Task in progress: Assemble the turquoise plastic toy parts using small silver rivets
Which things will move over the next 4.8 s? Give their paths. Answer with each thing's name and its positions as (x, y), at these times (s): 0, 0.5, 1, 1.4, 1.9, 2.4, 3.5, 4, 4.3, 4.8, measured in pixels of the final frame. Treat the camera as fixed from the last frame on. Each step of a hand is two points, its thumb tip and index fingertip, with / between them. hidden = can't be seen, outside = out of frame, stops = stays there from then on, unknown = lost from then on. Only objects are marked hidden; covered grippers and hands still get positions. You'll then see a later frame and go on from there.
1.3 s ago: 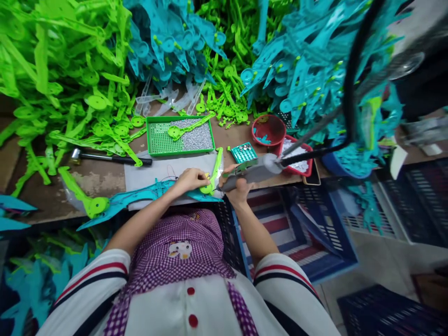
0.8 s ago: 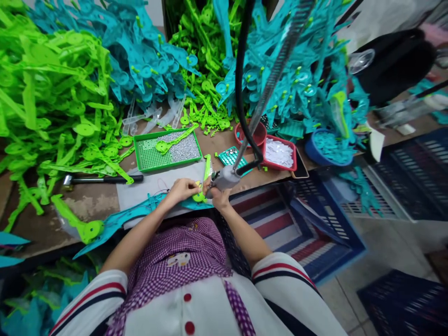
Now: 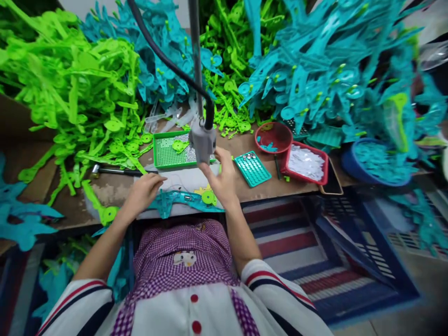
grey hanging electric screwdriver: (202, 142) (124, 89) stops
turquoise toy bow shell with green arms: (167, 200) (169, 199) (166, 200) (163, 201) (165, 201) (165, 201) (157, 203) (159, 204) (165, 199) (167, 196)
left hand: (161, 182)/(167, 181) (175, 191)/(178, 188) (166, 215)/(165, 204) (154, 172)/(159, 169) (163, 205)/(168, 207) (160, 207)/(170, 209) (164, 209)/(168, 207) (164, 197)/(164, 198) (167, 192)/(163, 195) (171, 202)/(170, 203)
right hand: (200, 168)/(205, 156) (183, 211)/(182, 213) (165, 211)/(165, 205) (168, 226)/(164, 221) (170, 224)/(167, 219) (173, 224)/(169, 219) (156, 195)/(150, 199) (157, 207)/(158, 199) (161, 207)/(162, 204) (156, 189)/(170, 187)

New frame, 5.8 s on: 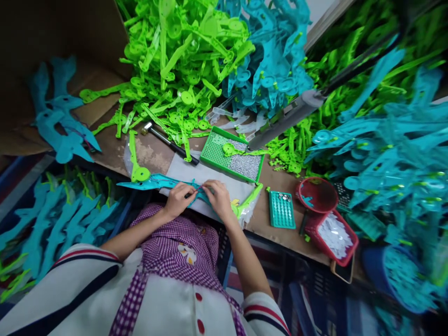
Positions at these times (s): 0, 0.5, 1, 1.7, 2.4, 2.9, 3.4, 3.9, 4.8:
left hand: (196, 191)/(194, 196) (196, 191)/(194, 196) (197, 192)/(194, 196) (197, 192)/(194, 197) (197, 192)/(194, 198) (197, 192)/(195, 198) (198, 193)/(197, 194) (199, 188)/(197, 188) (195, 205)/(199, 192)

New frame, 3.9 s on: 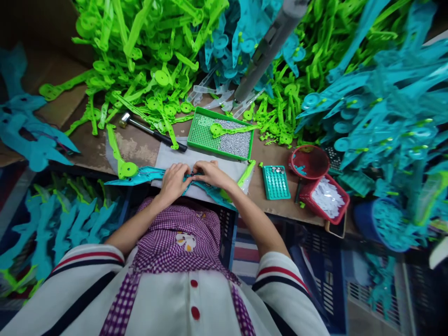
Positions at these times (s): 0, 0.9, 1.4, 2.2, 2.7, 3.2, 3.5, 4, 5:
turquoise toy bow cover shell: hidden hidden hidden hidden (429, 99) outside (262, 178) (224, 173) (219, 172)
left hand: (192, 174)/(190, 176) (191, 193)/(193, 179) (191, 191)/(192, 179) (189, 189)/(191, 181) (189, 190)/(193, 179) (189, 191)/(191, 179) (189, 191)/(191, 178) (194, 177)/(193, 180) (191, 178)/(191, 179)
right hand: (191, 178)/(194, 174) (197, 178)/(194, 174) (235, 114)/(228, 116) (407, 49)/(426, 48) (404, 105)/(425, 94) (402, 190)/(426, 180) (282, 221)/(290, 202) (248, 204)/(247, 186) (248, 206)/(246, 190)

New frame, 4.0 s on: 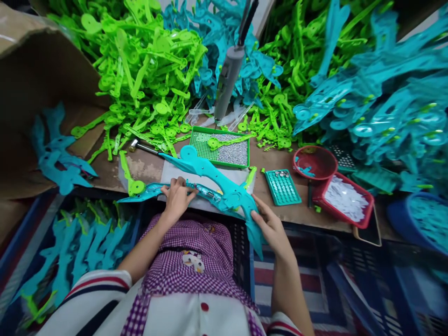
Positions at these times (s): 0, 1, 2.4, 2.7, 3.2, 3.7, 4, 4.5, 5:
turquoise toy bow shell with green arms: (182, 189) (182, 190) (188, 196) (186, 197) (184, 192) stops
turquoise toy bow cover shell: (223, 183) (219, 182) (188, 187) (188, 185) (184, 183) (186, 183) (186, 186) stops
left hand: (196, 189)/(195, 193) (193, 191)/(194, 192) (189, 206)/(192, 200) (185, 210)/(193, 195) (190, 203)/(192, 196) (191, 204)/(193, 202) (190, 204)/(189, 215) (190, 203)/(185, 220) (189, 205)/(186, 207)
right hand: (250, 211)/(248, 194) (250, 213)/(248, 197) (210, 186)/(201, 179) (208, 186)/(199, 180) (202, 184)/(195, 179) (203, 184)/(196, 177) (203, 187)/(196, 182) (219, 184)/(215, 174) (199, 167)/(193, 154)

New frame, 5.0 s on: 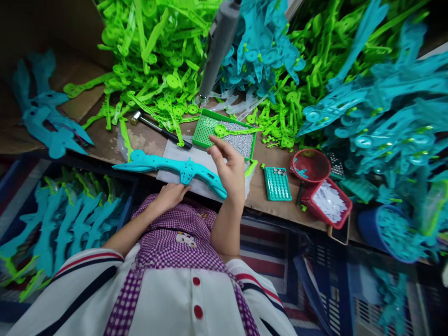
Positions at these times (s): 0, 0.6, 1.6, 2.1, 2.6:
turquoise toy bow shell with green arms: (186, 175) (185, 174) (197, 175) stops
turquoise toy bow cover shell: (187, 170) (187, 171) (197, 172) stops
left hand: (188, 188)/(183, 189) (174, 198)/(180, 189) (182, 171)/(184, 165) (182, 172)/(184, 164) (185, 171)/(188, 165)
right hand: (211, 149)/(205, 135) (197, 174)/(194, 167) (208, 175)/(205, 168) stops

